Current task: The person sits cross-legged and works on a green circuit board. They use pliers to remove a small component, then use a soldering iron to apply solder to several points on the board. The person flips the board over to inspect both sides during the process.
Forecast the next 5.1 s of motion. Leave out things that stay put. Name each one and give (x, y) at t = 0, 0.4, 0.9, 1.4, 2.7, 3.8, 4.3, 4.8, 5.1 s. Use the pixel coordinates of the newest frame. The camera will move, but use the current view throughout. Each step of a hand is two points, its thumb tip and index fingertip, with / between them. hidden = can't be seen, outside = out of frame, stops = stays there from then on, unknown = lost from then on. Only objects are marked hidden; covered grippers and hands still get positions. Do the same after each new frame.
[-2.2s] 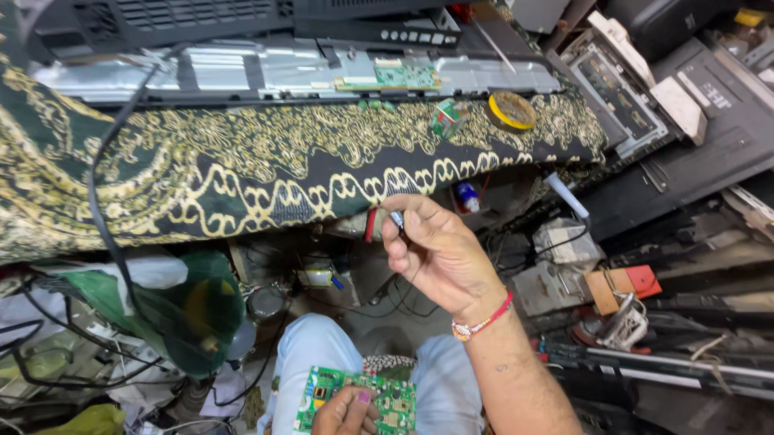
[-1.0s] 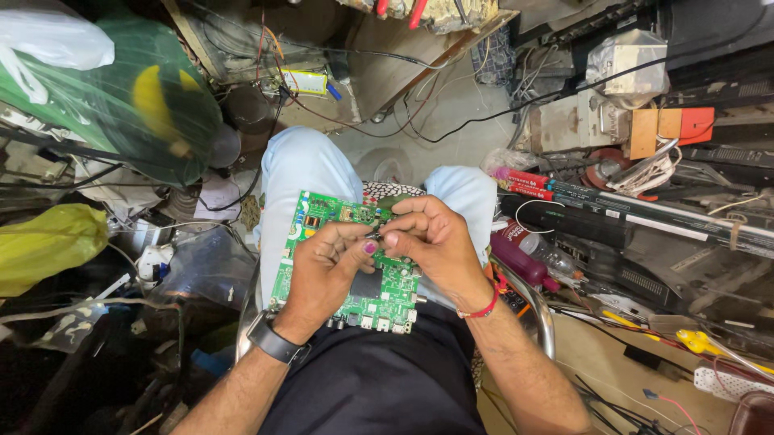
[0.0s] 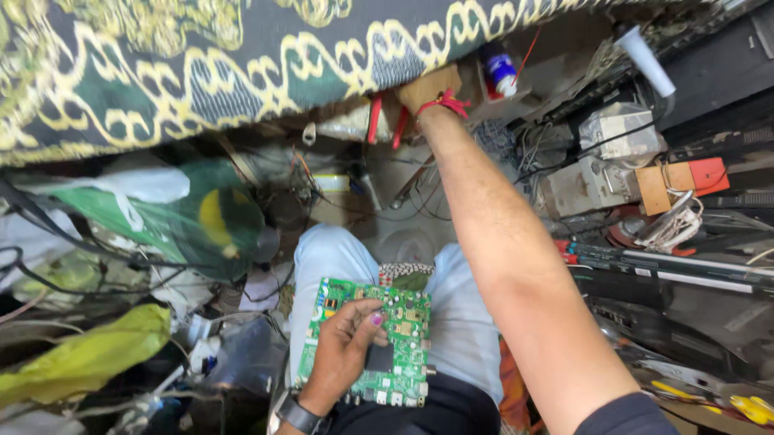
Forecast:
red-handled needle-nose pliers: (426, 124) (433, 127) (432, 318) (419, 331) (418, 334) (416, 336) (419, 339) (421, 339) (424, 330)
left hand: (377, 319)/(381, 306) (371, 332)/(380, 323) (373, 326)/(382, 317) (374, 328)/(387, 321) (377, 333)/(391, 327) (376, 331)/(379, 321) (376, 332)/(378, 320) (380, 335)/(388, 321) (377, 330)/(386, 318)
right hand: (392, 58)/(408, 41) (430, 93)/(422, 104) (419, 358)/(425, 336) (434, 345)/(432, 317) (425, 334)/(429, 325) (434, 355)/(435, 325) (433, 350)/(439, 332) (432, 344)/(440, 334) (438, 346)/(439, 317)

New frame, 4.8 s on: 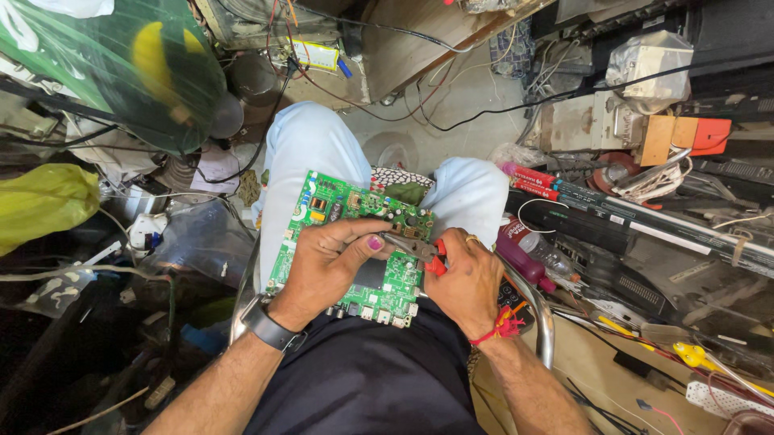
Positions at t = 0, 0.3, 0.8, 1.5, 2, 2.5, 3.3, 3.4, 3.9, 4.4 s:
red-handled needle-nose pliers: (427, 251) (435, 243) (439, 242) (432, 246) (438, 240) (433, 246) stops
right hand: (430, 256)/(442, 246) (437, 259)/(446, 229) (444, 250)/(453, 226) (439, 247)/(445, 234) (440, 249)/(449, 224) (436, 244)/(443, 228) (431, 247)/(443, 241) (430, 247)/(441, 241) (432, 247)/(438, 223) (432, 246)/(438, 226)

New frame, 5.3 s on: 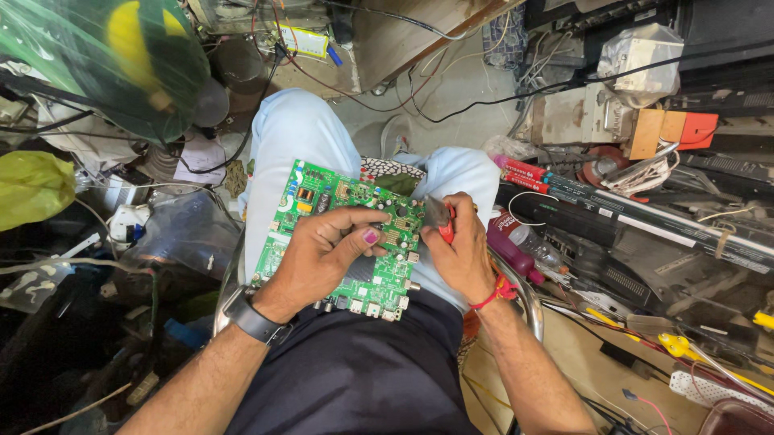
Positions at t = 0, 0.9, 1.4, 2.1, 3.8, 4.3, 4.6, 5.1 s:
green circuit board: (339, 240) (339, 240) (339, 240) (339, 240) hidden hidden (375, 171) (361, 237)
red-handled needle-nose pliers: (443, 222) outside hidden hidden outside stops
small black capacitor: (377, 226) (375, 227) (374, 227) (375, 231) hidden hidden hidden (496, 64)
left hand: (374, 234)/(385, 219) (362, 229)/(365, 217) (367, 231)/(369, 225) (369, 236)/(373, 229) outside outside unknown
right hand: (429, 228)/(446, 205) outside (385, 234)/(385, 219) (383, 233)/(387, 224) unknown

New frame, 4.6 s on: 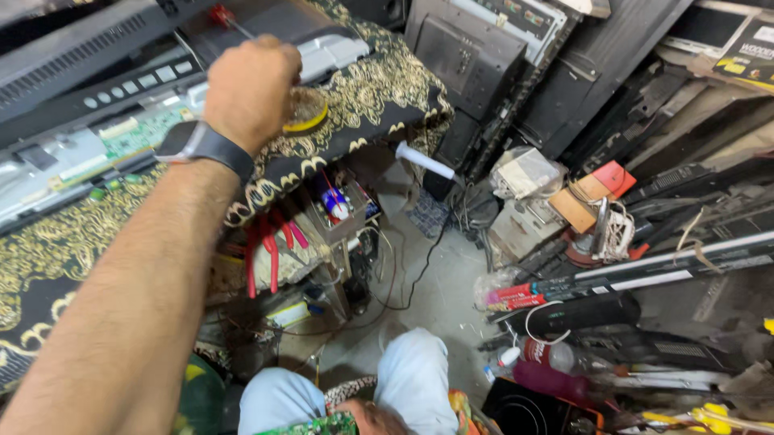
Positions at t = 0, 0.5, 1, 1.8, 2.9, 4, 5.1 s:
green circuit board: (321, 428) outside outside outside outside outside outside
small black capacitor: hidden (253, 385) outside outside outside outside hidden
left hand: (289, 87)/(291, 76) (250, 387)/(245, 380) outside outside outside outside outside
right hand: outside/(344, 397) (374, 434)/(366, 412) outside/(372, 426) outside outside outside outside

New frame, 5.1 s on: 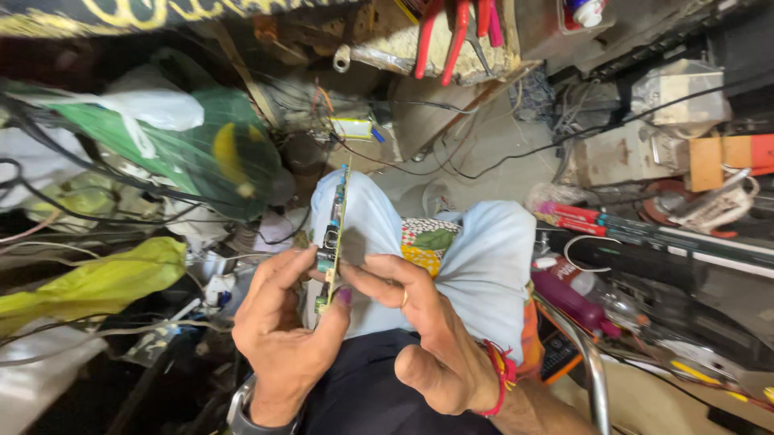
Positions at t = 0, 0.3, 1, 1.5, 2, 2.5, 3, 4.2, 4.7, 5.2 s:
green circuit board: (333, 242) (332, 276) (383, 295) (398, 297) (396, 296) (394, 291) (396, 291) (401, 298) stops
left hand: (345, 289)/(313, 244) (281, 277)/(275, 231) (319, 275)/(331, 242) (338, 268)/(353, 245) (342, 269)/(355, 247) (335, 269)/(352, 244) (338, 267)/(356, 242) (362, 278)/(369, 248) (368, 282)/(375, 252) (370, 283)/(378, 250)
right hand: (406, 359)/(383, 254) (425, 293)/(405, 216) (434, 267)/(435, 238) (473, 253)/(479, 233) (501, 244)/(508, 231) (490, 252)/(489, 238) (475, 261)/(477, 240) unknown

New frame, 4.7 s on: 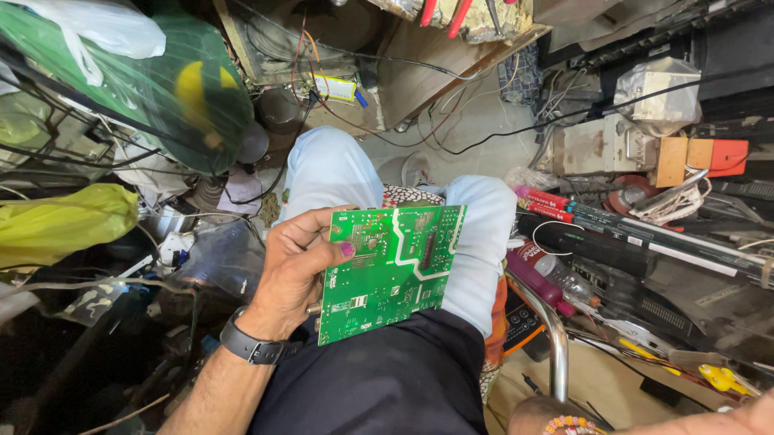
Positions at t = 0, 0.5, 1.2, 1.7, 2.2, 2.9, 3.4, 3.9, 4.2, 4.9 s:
green circuit board: (387, 271) (390, 268) (438, 260) (478, 318) (471, 310) (482, 241) (528, 250) (496, 239) (435, 247) (435, 252)
left hand: (349, 248)/(359, 217) (352, 250)/(362, 215) (394, 298)/(409, 248) (442, 382)/(474, 326) (460, 380)/(495, 324) (498, 390)/(528, 342) (494, 407)/(532, 376) (517, 382)/(514, 358) (461, 307)/(461, 299) (388, 166)/(400, 170)

